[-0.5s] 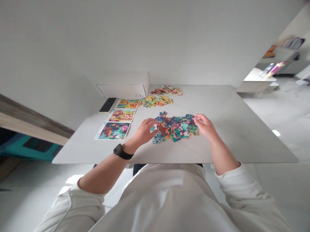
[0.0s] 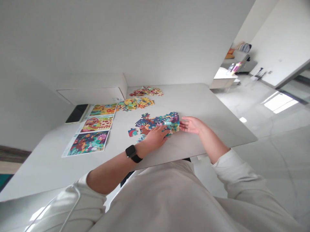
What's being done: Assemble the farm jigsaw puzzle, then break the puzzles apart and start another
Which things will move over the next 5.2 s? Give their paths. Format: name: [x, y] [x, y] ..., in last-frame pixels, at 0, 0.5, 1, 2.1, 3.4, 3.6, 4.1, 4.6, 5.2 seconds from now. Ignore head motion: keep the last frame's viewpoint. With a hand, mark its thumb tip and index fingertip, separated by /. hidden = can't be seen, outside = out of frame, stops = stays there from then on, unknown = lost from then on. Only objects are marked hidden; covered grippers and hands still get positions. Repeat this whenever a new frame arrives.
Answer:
pile of dark blue and teal puzzle pieces: [157, 124] [156, 125] [153, 124] [159, 126] [157, 130] [157, 130] [155, 131] [159, 130] [158, 130]
left hand: [166, 138]/[169, 132] [158, 138]/[163, 134] [167, 136]/[170, 127] [156, 125]/[156, 117] [151, 123]/[156, 117] [150, 124]/[152, 118] [145, 137]/[146, 128] [140, 130]/[144, 127] [141, 132]/[141, 132]
right hand: [181, 119]/[181, 119] [172, 123]/[173, 122] [170, 117]/[170, 116] [165, 119]/[165, 112] [168, 117]/[171, 119] [169, 116]/[172, 119] [157, 138]/[153, 130] [168, 140]/[163, 131] [167, 132]/[164, 130]

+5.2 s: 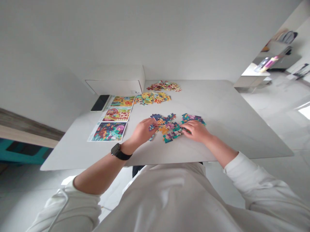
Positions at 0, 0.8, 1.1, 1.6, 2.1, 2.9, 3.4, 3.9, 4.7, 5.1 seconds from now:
pile of dark blue and teal puzzle pieces: [173, 128] [171, 129] [172, 127] [178, 126] [179, 124] [180, 126] [179, 128] stops
left hand: [157, 128]/[157, 127] [152, 140]/[153, 129] [160, 139]/[160, 127] [170, 137]/[172, 125] [172, 132]/[173, 121] [172, 137]/[175, 123] [170, 136]/[169, 122] [170, 138]/[168, 120] [168, 141]/[170, 128] [168, 139]/[173, 129]
right hand: [183, 131]/[179, 128] [167, 125]/[166, 126] [182, 129]/[181, 125] [189, 134]/[188, 120] [184, 112]/[181, 109] [177, 116]/[173, 114] [179, 118]/[176, 117] [194, 132]/[192, 121] [191, 123]/[190, 118] [183, 128]/[183, 119]

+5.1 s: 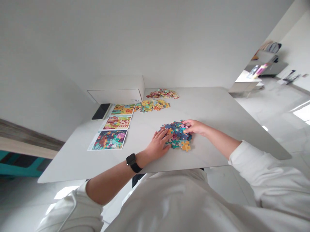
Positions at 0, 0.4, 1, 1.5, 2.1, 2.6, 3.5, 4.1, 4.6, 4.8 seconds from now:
pile of dark blue and teal puzzle pieces: [178, 135] [180, 133] [179, 134] [183, 137] [175, 131] [177, 133] [187, 119] [187, 107] [189, 106] [189, 105]
left hand: [169, 146]/[173, 135] [180, 146]/[181, 133] [173, 142]/[175, 138] [178, 134]/[181, 127] [185, 151]/[188, 143] [174, 145]/[179, 139] [183, 129]/[187, 115] [185, 115]/[188, 102] stops
right hand: [182, 133]/[182, 125] [190, 121]/[188, 116] [180, 126]/[178, 122] [194, 136]/[192, 130] [188, 132]/[188, 133] [185, 137]/[183, 126] [188, 128]/[186, 116] [187, 115]/[186, 105] [191, 117]/[190, 103] [191, 115]/[190, 101]

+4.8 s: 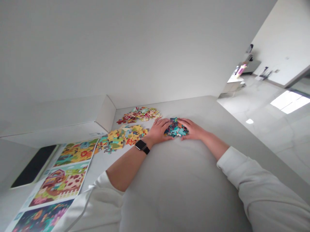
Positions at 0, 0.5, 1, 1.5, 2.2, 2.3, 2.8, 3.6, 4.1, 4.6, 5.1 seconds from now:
left hand: [173, 139]/[173, 123] [216, 179]/[203, 167] unknown
right hand: [181, 141]/[177, 121] [178, 117]/[179, 108] [181, 104]/[185, 100] [158, 157]/[155, 157] [162, 161]/[162, 161] [163, 160]/[162, 161] [164, 156]/[164, 157] [194, 129]/[192, 125] [183, 133]/[184, 125] [183, 131]/[184, 128] [185, 132]/[184, 129]

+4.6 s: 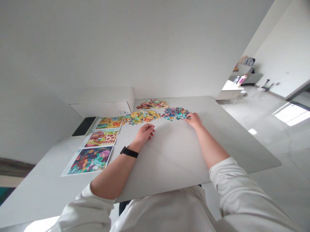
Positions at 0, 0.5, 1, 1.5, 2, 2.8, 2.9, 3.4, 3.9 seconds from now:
left hand: [155, 127]/[154, 128] [146, 121]/[146, 122] [145, 120]/[148, 122] [149, 100]/[148, 102] [157, 104]/[156, 103] [156, 113]/[157, 111] [155, 112]/[157, 110] [155, 114]/[157, 113] [155, 114]/[157, 113]
right hand: [185, 119]/[186, 117] [186, 119]/[186, 117] [187, 118]/[187, 115] [192, 115]/[191, 113] [188, 116]/[188, 113] [186, 111]/[185, 111] [187, 110]/[186, 110] [173, 119]/[172, 117] [174, 117]/[173, 116]

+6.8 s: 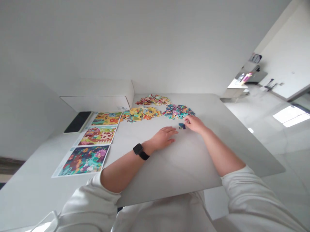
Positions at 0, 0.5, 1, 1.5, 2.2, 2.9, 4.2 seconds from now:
green and red puzzle piece: hidden hidden hidden hidden hidden [172, 120] [164, 123]
left hand: [174, 140]/[178, 134] [178, 143]/[180, 133] [180, 141]/[181, 133] [178, 136]/[179, 132] [159, 115]/[160, 125] [163, 118]/[162, 123] [165, 120]/[161, 121]
right hand: [185, 123]/[184, 122] [183, 128]/[181, 128] [185, 129]/[181, 128] [185, 125]/[183, 126] [175, 119]/[173, 118] [174, 121]/[173, 119] [165, 125]/[166, 120]

